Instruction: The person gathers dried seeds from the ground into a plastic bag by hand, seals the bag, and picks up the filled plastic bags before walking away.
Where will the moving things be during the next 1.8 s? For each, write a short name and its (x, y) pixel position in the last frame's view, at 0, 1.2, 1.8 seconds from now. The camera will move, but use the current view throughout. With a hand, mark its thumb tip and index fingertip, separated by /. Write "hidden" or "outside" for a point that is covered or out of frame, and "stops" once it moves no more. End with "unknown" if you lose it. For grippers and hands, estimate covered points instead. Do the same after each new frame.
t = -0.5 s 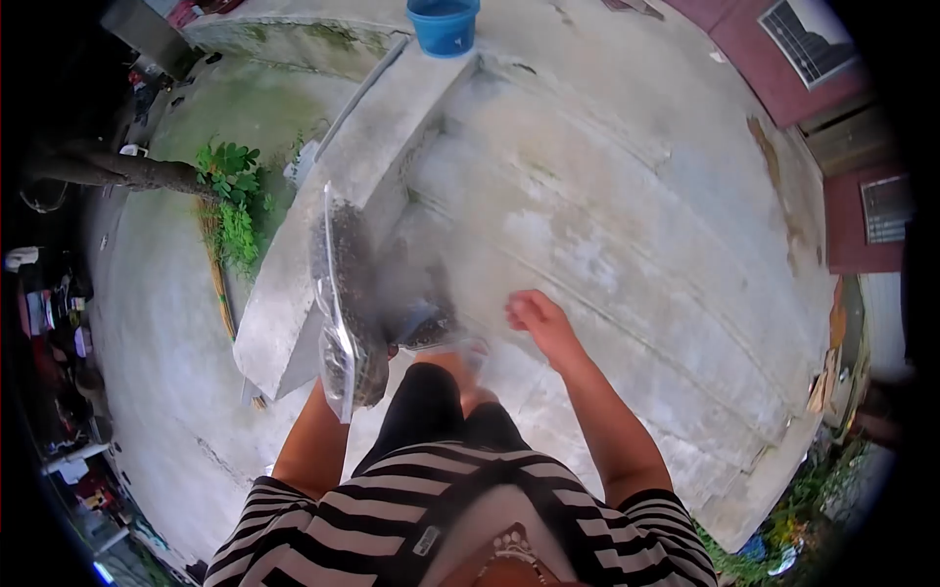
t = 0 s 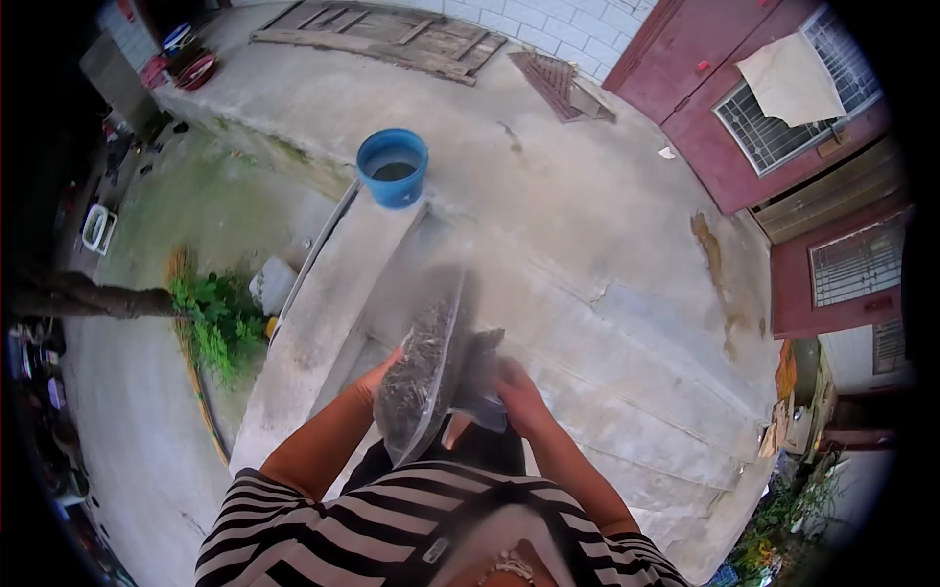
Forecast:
bunch of clear plastic bags of dried seeds: (430, 373) outside outside
right hand: (489, 370)/(487, 356) outside outside

